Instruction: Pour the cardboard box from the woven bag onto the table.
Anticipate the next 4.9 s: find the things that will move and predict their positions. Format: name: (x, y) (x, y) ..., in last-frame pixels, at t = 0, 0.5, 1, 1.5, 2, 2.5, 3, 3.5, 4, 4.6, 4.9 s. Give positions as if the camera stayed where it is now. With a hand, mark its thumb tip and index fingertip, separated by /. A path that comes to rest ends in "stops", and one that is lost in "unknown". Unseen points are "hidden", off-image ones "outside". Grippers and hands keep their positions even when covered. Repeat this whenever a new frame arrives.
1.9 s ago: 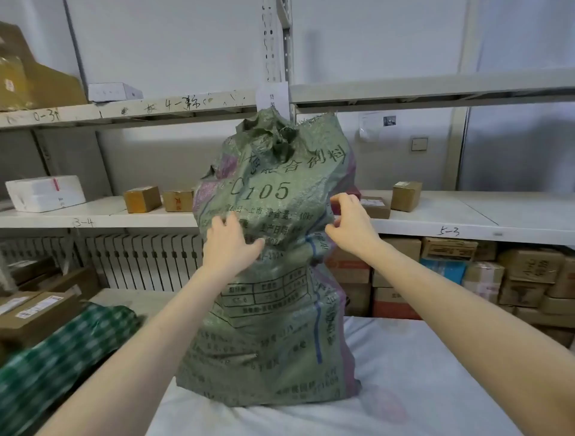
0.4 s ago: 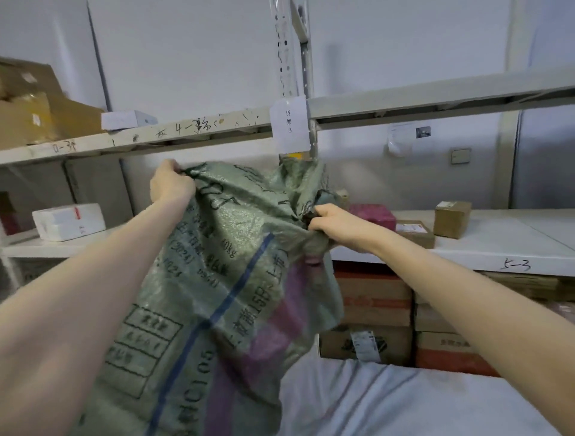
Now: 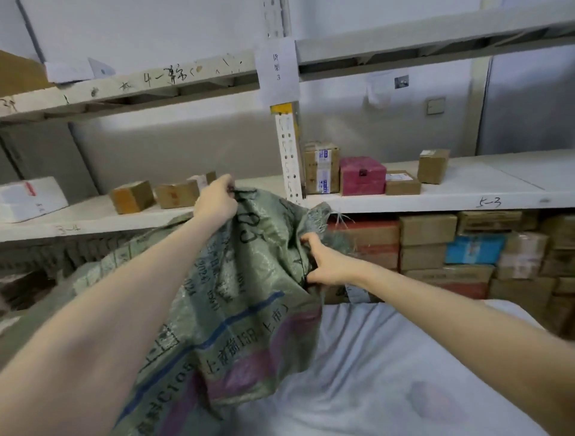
green woven bag: (193, 310) (196, 354) (226, 359) (242, 358) (233, 371) (240, 338) (258, 271) (281, 260) (279, 232) (288, 256) (294, 270)
left hand: (224, 199)/(234, 192) (295, 296)/(306, 286) (308, 322)/(312, 300) (189, 315)/(168, 310) outside (139, 403)/(151, 388) (158, 260)/(165, 250) (190, 266)/(197, 261) (185, 225)/(189, 216) (232, 260)/(204, 253) (248, 286)/(231, 285)
right hand: (306, 278)/(299, 242) (349, 351)/(355, 341) (324, 354)/(322, 335) (318, 313)/(314, 303) (188, 310)/(207, 306) (257, 300)/(253, 278) (329, 220)/(316, 233) (329, 197)/(332, 196) (335, 182)/(334, 178) (351, 214)/(350, 208) (338, 238)/(343, 224)

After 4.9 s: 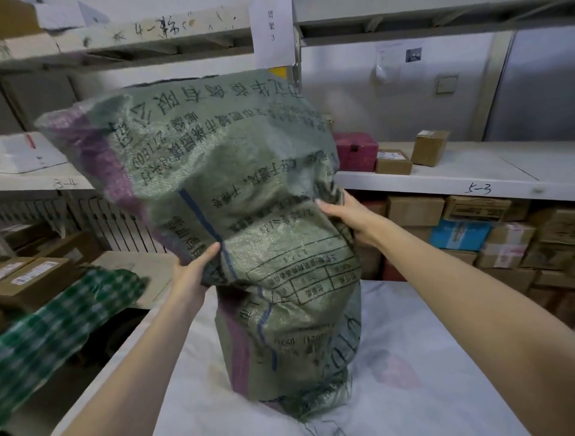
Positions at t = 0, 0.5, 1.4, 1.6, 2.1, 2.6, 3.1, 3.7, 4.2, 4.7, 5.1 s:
green woven bag: (265, 234) (272, 211) (299, 198) (302, 208) (287, 223) (283, 223) (284, 227) (321, 216) (362, 194) (384, 180) (404, 179)
left hand: (219, 245)/(205, 244) (205, 210)/(195, 204) (230, 187)/(220, 178) (229, 200)/(221, 193) (201, 225)/(195, 215) (241, 241)/(250, 238) (263, 248)/(273, 270) (292, 239)/(316, 245) (332, 215)/(345, 222) (350, 195)/(331, 205) (374, 190)/(345, 201)
right hand: (309, 206)/(320, 194) (313, 213)/(319, 198) (329, 184)/(346, 165) (326, 194)/(336, 180) (337, 190)/(345, 188) (309, 217)/(310, 207) (325, 219)/(348, 213) (355, 198)/(346, 194) (399, 172)/(390, 167) (434, 153)/(419, 152) (449, 145)/(438, 143)

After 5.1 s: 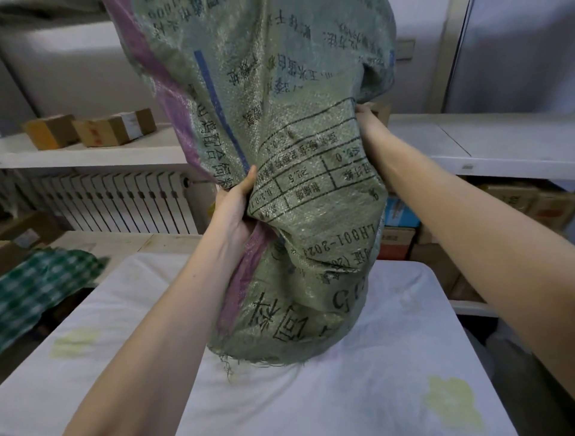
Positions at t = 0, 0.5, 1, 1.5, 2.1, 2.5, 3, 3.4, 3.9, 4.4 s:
green woven bag: (296, 157) (255, 188) (262, 199) (259, 200) (254, 189) (250, 149) (267, 151) (272, 165) (286, 164) (291, 186)
left hand: (259, 170)/(246, 181) (216, 222)/(206, 222) (216, 248)/(210, 241) (142, 186)/(175, 199) (123, 134)/(124, 130) (111, 60)/(106, 50) (239, 49)/(209, 50) (140, 85)/(140, 69) (269, 75)/(243, 62) (224, 54)/(227, 54)
right hand: (334, 120)/(332, 118) (298, 170)/(289, 168) (325, 109)/(345, 127) (341, 117)/(339, 111) (330, 39)/(332, 31) outside (291, 5)/(274, 1) (318, 3)/outside outside (287, 145)/(299, 77)

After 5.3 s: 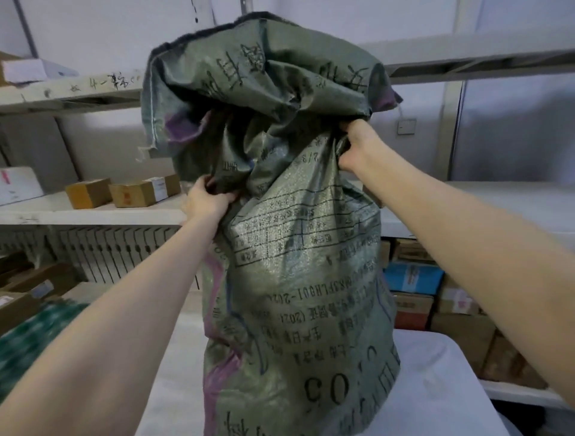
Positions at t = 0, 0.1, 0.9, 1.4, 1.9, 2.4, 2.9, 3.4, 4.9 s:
green woven bag: (292, 225) (293, 220) (290, 220) (282, 193) (286, 227) (275, 232) (267, 232) (271, 220) (277, 237)
left hand: (232, 189)/(208, 177) (212, 179)/(213, 171) (251, 160)/(216, 158) (242, 171)/(245, 169) (292, 197)/(267, 199) (253, 183)/(260, 195) (240, 233)/(206, 231) (229, 184)/(234, 189) (280, 260)/(251, 242)
right hand: (332, 128)/(324, 133) (335, 125)/(327, 129) (331, 114)/(329, 115) (324, 79)/(306, 79) (281, 143)/(282, 137) (309, 243)/(316, 240) (319, 211)/(315, 203) (313, 168)/(311, 161) (292, 275)/(314, 227)

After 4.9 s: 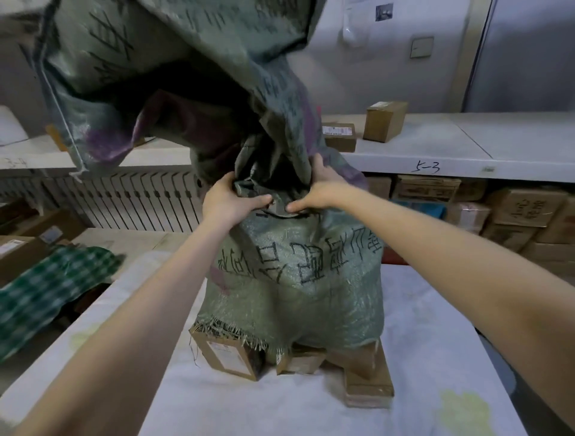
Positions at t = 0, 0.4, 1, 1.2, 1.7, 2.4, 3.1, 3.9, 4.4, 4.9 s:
green woven bag: (270, 171) (267, 157) (273, 169) (272, 168) (272, 159) (270, 139) (280, 147) (280, 151) (292, 160) (308, 157)
left hand: (272, 194)/(242, 177) (239, 138)/(235, 127) (249, 149)/(242, 141) (248, 156)/(241, 144) (254, 149)/(244, 139) (240, 92)/(218, 89) (239, 125)/(244, 135) (249, 147)/(238, 130) (269, 141)/(207, 140) (303, 121)/(297, 108)
right hand: (286, 210)/(310, 160) (301, 146)/(294, 132) (309, 200)/(323, 187) (311, 196)/(319, 186) (322, 174)/(322, 170) (341, 77)/(323, 70) (350, 85)/(335, 83) (336, 96)/(317, 102) (334, 132)/(335, 135) (324, 125)/(323, 77)

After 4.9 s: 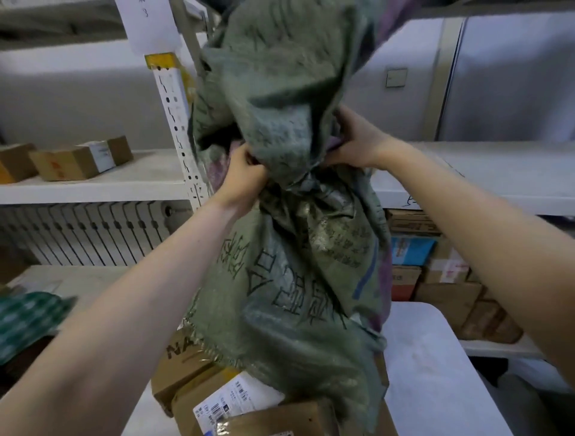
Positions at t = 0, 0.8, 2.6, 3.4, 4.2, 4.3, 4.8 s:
green woven bag: (296, 202) (301, 196) (263, 208) (267, 185) (264, 167) (262, 160) (243, 183)
left hand: (291, 162)/(282, 145) (283, 166)/(244, 140) unknown
right hand: (315, 165)/(311, 109) (329, 98)/(334, 88) (320, 164)/(316, 166) (344, 124)/(340, 116) (313, 85)/(307, 84) (315, 73)/(312, 74) (282, 188)/(285, 156)

